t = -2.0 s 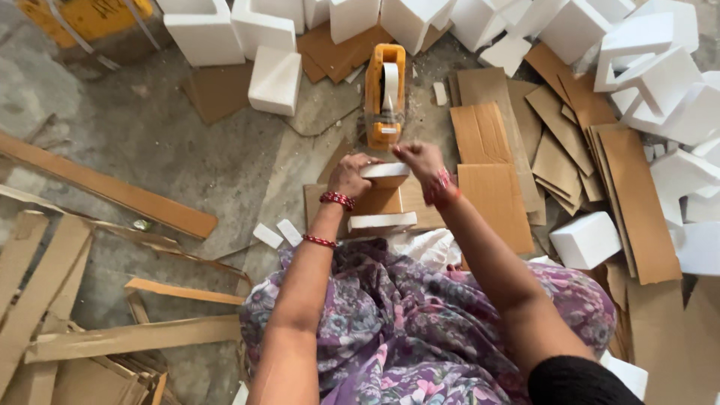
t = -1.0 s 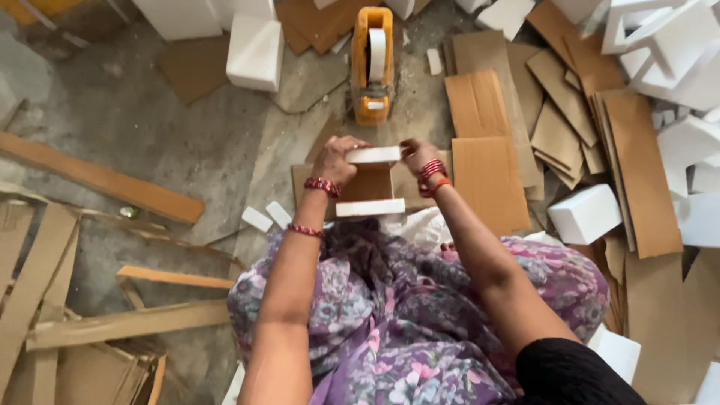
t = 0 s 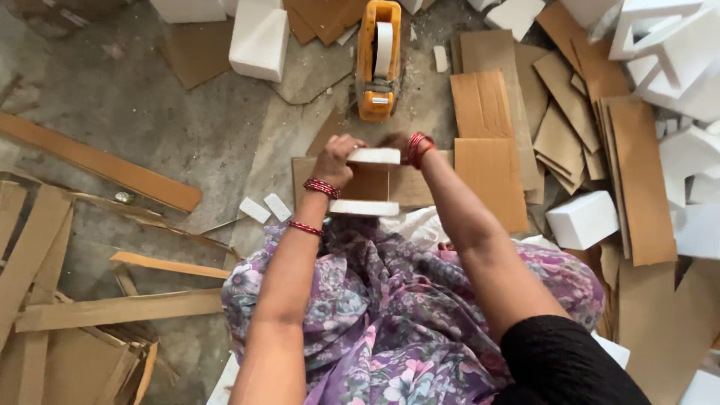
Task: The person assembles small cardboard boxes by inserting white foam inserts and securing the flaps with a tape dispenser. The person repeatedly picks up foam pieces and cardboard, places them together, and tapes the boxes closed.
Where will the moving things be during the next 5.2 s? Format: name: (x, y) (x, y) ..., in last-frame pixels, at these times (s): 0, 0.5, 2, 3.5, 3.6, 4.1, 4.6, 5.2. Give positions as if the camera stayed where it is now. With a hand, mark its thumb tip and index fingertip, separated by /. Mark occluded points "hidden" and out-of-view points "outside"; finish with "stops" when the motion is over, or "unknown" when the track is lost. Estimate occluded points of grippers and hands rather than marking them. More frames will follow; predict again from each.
foam-lined cardboard box: (367, 182) (368, 183) (395, 173) (397, 177) (397, 178) (402, 182) (407, 179) (402, 166)
left hand: (343, 158)/(363, 146) (349, 157)/(365, 147) (363, 156)/(373, 137) (378, 160)/(370, 148) (372, 158)/(362, 140) (392, 169)/(379, 146) (393, 168)/(384, 146) (383, 149)/(384, 130)
right hand: (388, 151)/(385, 152) (387, 168)/(390, 139) (381, 170)/(387, 178) (384, 133)/(386, 130) (388, 132)/(391, 128) (398, 150)/(401, 138) (399, 159)/(392, 126) (432, 189)/(431, 143)

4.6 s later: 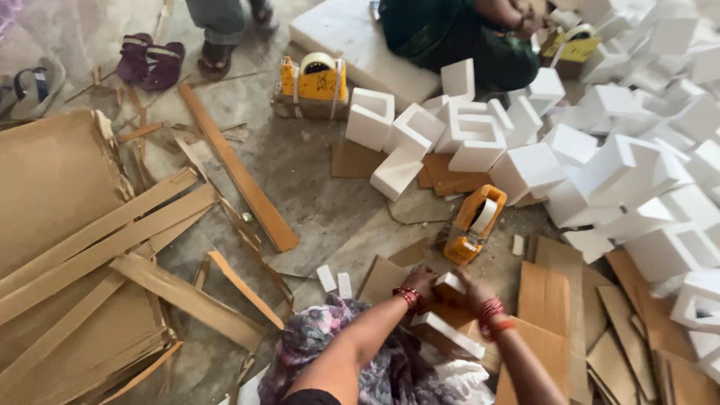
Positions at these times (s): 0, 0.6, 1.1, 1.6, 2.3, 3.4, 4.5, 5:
foam-lined cardboard box: (449, 313) (449, 300) (449, 309) (449, 301) (453, 296) (444, 304) (447, 301) (449, 296)
left hand: (441, 297)/(442, 277) (441, 277)/(448, 265) (444, 277)/(452, 265) (444, 274)/(453, 264) (449, 268)/(452, 251) (437, 279)/(442, 267) (441, 274)/(448, 261) (443, 274)/(449, 261)
right hand: (451, 291)/(456, 264) (470, 327)/(484, 291) (472, 236)/(478, 243) (467, 232)/(466, 240) (455, 294)/(456, 285) (475, 230)/(474, 243) (469, 278)/(466, 278) (450, 294)/(459, 296)

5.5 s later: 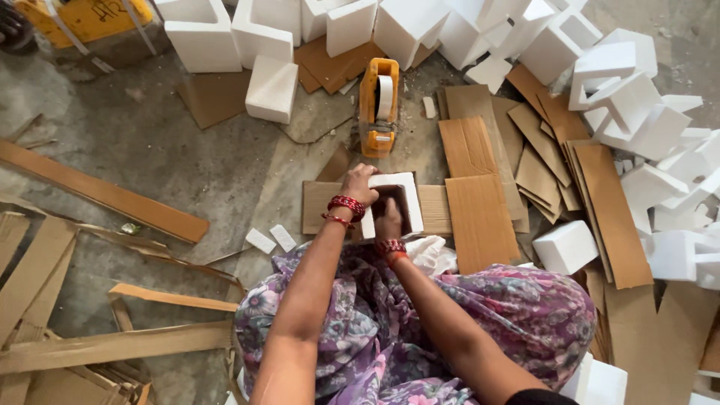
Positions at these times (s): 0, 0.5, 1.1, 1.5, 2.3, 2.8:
foam-lined cardboard box: (391, 205) (397, 203) (395, 200) (388, 217) (389, 227) (390, 244)
left hand: (375, 189)/(379, 173) (382, 185)/(378, 173) (378, 184)/(378, 171) (374, 195)/(378, 184) (372, 209)/(374, 193) (381, 248)/(389, 241)
right hand: (382, 205)/(385, 196) (388, 197)/(379, 199) (374, 199)/(371, 193) (391, 194)/(390, 191) (372, 174)/(376, 177) (372, 219)/(378, 209)

